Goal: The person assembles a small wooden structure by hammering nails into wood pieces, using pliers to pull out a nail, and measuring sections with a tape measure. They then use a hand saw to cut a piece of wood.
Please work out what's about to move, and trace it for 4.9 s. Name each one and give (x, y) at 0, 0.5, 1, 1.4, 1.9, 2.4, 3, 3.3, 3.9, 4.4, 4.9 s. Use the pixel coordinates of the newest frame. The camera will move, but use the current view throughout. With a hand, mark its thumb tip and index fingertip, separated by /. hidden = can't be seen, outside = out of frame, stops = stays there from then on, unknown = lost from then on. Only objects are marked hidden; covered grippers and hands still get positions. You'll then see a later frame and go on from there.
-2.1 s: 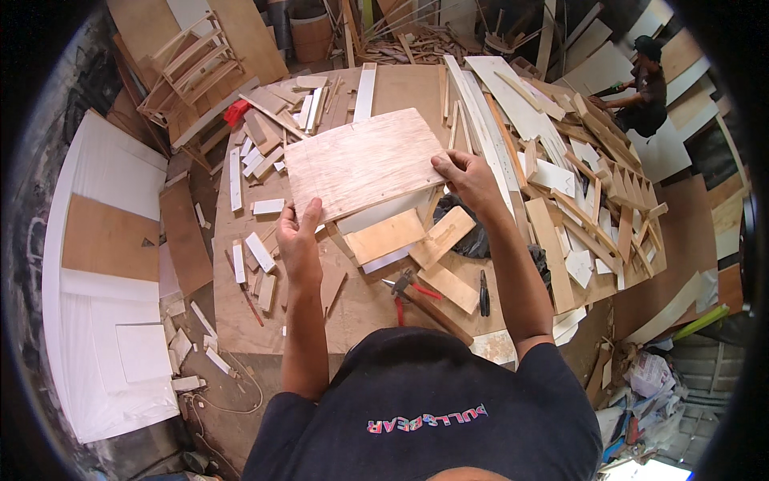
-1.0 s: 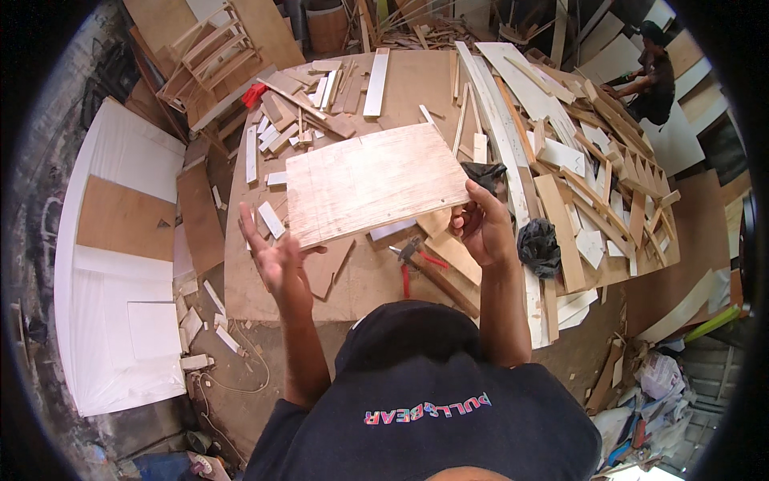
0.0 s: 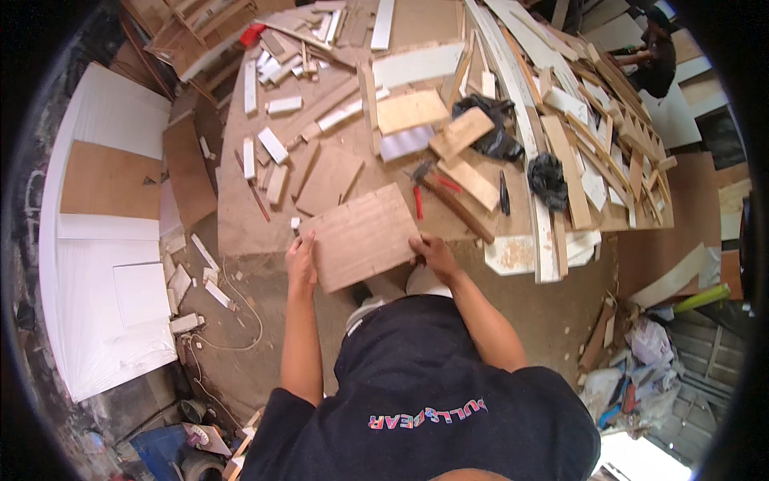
rectangular plywood panel: (361, 237) (364, 257) (364, 259) (371, 258) (368, 273) (368, 269) stops
wooden-handled claw hammer: (451, 201) (451, 201) (445, 197) (447, 206) (419, 274) (390, 277) (397, 273) (400, 278) (402, 299) stops
left hand: (308, 231)/(311, 232) (351, 278)/(353, 275) (342, 267)/(332, 252) (355, 258)/(338, 261) (357, 272)/(344, 271) (358, 268)/(346, 267) (358, 267)/(346, 266) stops
right hand: (411, 241)/(406, 246) (389, 292)/(387, 292) (461, 229)/(474, 212) (453, 236)/(458, 232) (426, 292)/(437, 285) (405, 288)/(415, 275) (409, 285)/(417, 272) (409, 292)/(421, 276) (407, 311)/(420, 291) stops

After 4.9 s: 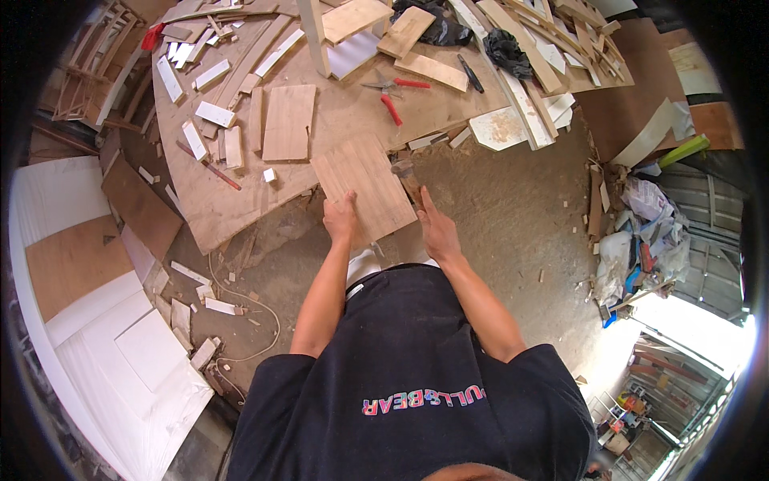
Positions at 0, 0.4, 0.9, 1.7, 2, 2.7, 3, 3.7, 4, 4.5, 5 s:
rectangular plywood panel: (363, 190) (363, 191) (362, 189) (363, 189) (363, 188) (307, 155) (283, 149) (323, 120) (328, 116) (342, 114) (378, 95)
wooden-handled claw hammer: (416, 196) (430, 203) (432, 222) (426, 220) (430, 222) (412, 142) (369, 119) (338, 100) stops
left hand: (352, 190)/(337, 198) (352, 190)/(338, 197) (352, 189)/(337, 197) (354, 189)/(338, 197) (353, 188)/(338, 195) (287, 163)/(303, 159) (287, 167)/(305, 157) (314, 135)/(336, 124) (318, 132)/(340, 120) (336, 138)/(323, 125) (358, 117)/(348, 107)
right hand: (420, 213)/(423, 188) (435, 222)/(439, 194) (438, 243)/(435, 219) (432, 241)/(430, 217) (436, 239)/(436, 216) (417, 159)/(419, 133) (381, 127)/(365, 110) (363, 98)/(354, 96) (364, 95)/(362, 93) (348, 98)/(353, 101) (444, 73)/(452, 66)

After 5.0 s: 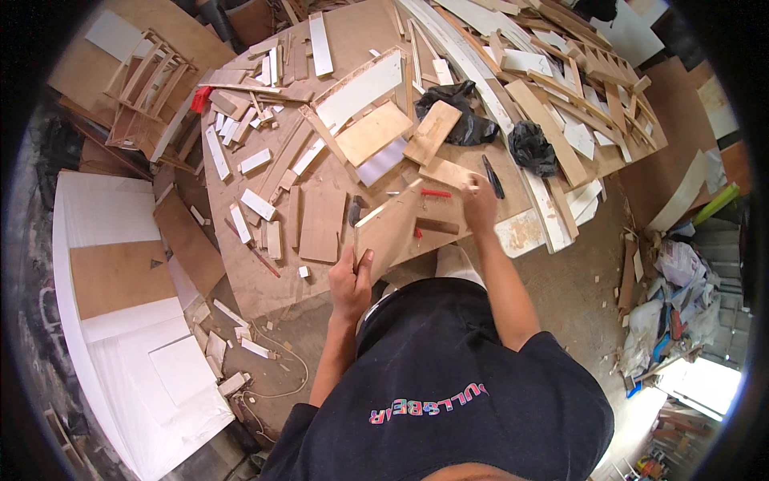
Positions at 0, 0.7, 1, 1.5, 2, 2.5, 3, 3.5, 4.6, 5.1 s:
rectangular plywood panel: (388, 232) (433, 193) (434, 193) (411, 192) (384, 192) (363, 201) (338, 197) (350, 211) (427, 197) (428, 193)
black-handled pliers: (494, 178) (484, 182) (459, 216) (446, 219) (413, 224) (382, 225) (381, 237) (398, 228) (483, 188) (491, 166)
left hand: (369, 255)/(362, 242) (414, 222)/(400, 197) (412, 231)/(399, 203) (389, 240)/(387, 206) (364, 233)/(359, 207) (346, 215)/(334, 207) (317, 209)/(304, 205) (322, 221)/(308, 217) (397, 196)/(391, 194) (396, 191)/(393, 197)
right hand: (463, 185)/(472, 175) (486, 178)/(480, 180) (471, 215)/(449, 222) (450, 212)/(436, 226) (414, 223)/(408, 233) (383, 227)/(375, 230) (375, 244)/(381, 252) (392, 231)/(395, 240) (482, 176)/(476, 183) (487, 170)/(492, 166)

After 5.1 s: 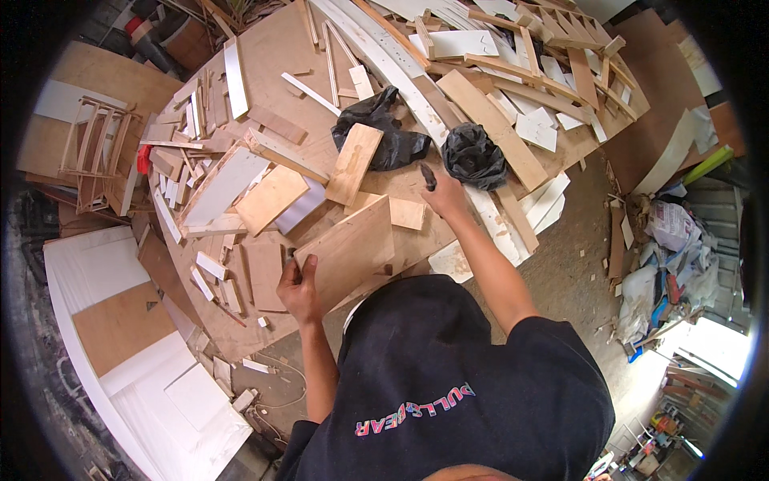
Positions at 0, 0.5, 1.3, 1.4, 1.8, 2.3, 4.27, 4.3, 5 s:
rectangular plywood panel: (346, 250) (364, 248) (378, 245) (383, 243) (383, 238) (359, 257) (296, 281) stops
black-handled pliers: (430, 183) (411, 183) (468, 164) (481, 157) (442, 232) (390, 283) (299, 304) (298, 305) (316, 298)
left hand: (310, 258)/(311, 262) (328, 254)/(326, 254) (343, 246)/(343, 247) (350, 240)/(349, 238) (349, 244)/(342, 239) (320, 277)/(309, 266) (271, 282)/(267, 275) (275, 282)/(275, 274) (286, 279)/(293, 276)
right hand: (424, 189)/(431, 181) (412, 190)/(414, 179) (457, 164)/(465, 168) (474, 160)/(481, 165) (437, 227)/(429, 232) (393, 265)/(380, 275) (289, 302)/(305, 310) (289, 303)/(305, 311) (309, 297)/(318, 301)

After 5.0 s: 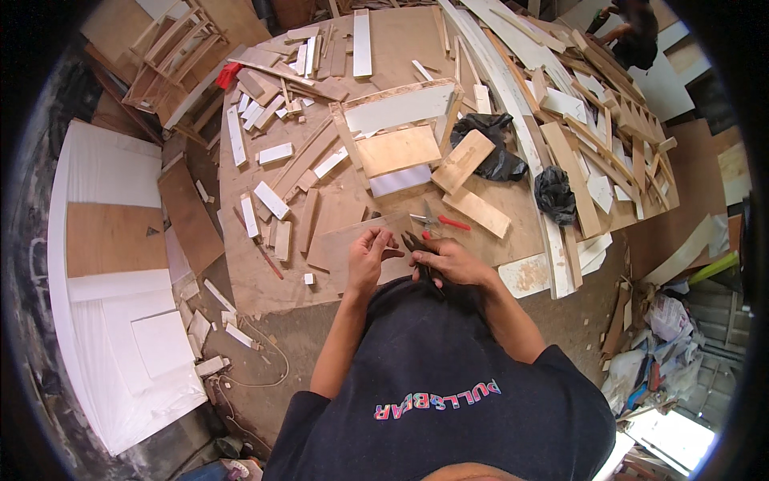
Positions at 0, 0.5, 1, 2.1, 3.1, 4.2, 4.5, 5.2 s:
rectangular plywood panel: (358, 249) (358, 249) (358, 249) (363, 239) (368, 235) (475, 208) (490, 216) (477, 219)
black-handled pliers: (422, 257) (483, 244) (460, 240) (471, 221) stops
left hand: (385, 232)/(391, 233) (357, 248)/(361, 249) (344, 280)/(346, 279) (370, 278)/(358, 265) (374, 242)/(355, 222) (468, 219)/(462, 206) (481, 224)/(477, 212) (450, 204)/(443, 191)
right hand: (414, 254)/(413, 265) (480, 237)/(476, 242) (456, 235)/(455, 237) (400, 288)/(402, 283) (470, 241)/(473, 243) (479, 214)/(477, 209) (488, 219)/(486, 214) (511, 197)/(513, 196)

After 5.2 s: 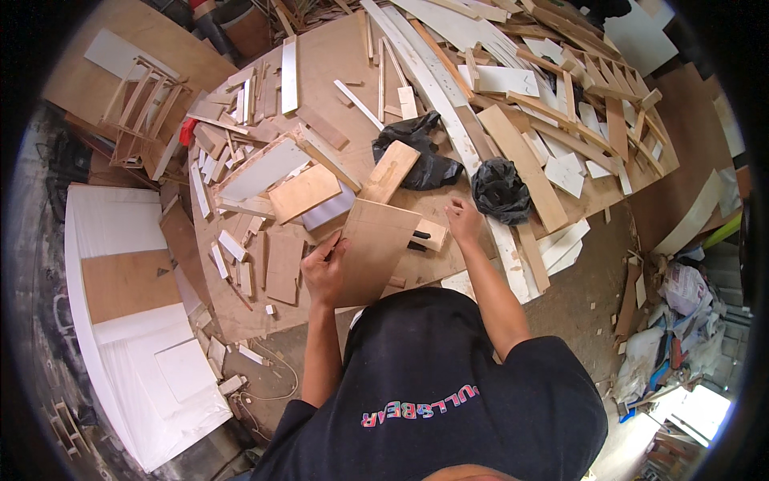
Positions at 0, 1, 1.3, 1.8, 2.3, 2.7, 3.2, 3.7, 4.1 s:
rectangular plywood panel: (374, 251) (255, 148) (268, 161) (268, 161) (270, 156) (261, 158) (256, 157) (425, 171) (411, 172)
left hand: (345, 242)/(338, 230) (204, 189)/(199, 177) (222, 199)/(218, 190) (220, 204)/(219, 190) (225, 204)/(221, 189) (214, 198)/(212, 186) (200, 204)/(202, 187) (345, 276)/(342, 270) (354, 270)/(352, 266)
right hand: (449, 204)/(454, 200) (310, 105)/(323, 104) (312, 127)/(330, 94) (311, 128)/(320, 97) (320, 119)/(322, 91) (307, 123)/(312, 91) (314, 122)/(319, 94) (455, 209)/(454, 198) (429, 220)/(435, 198)

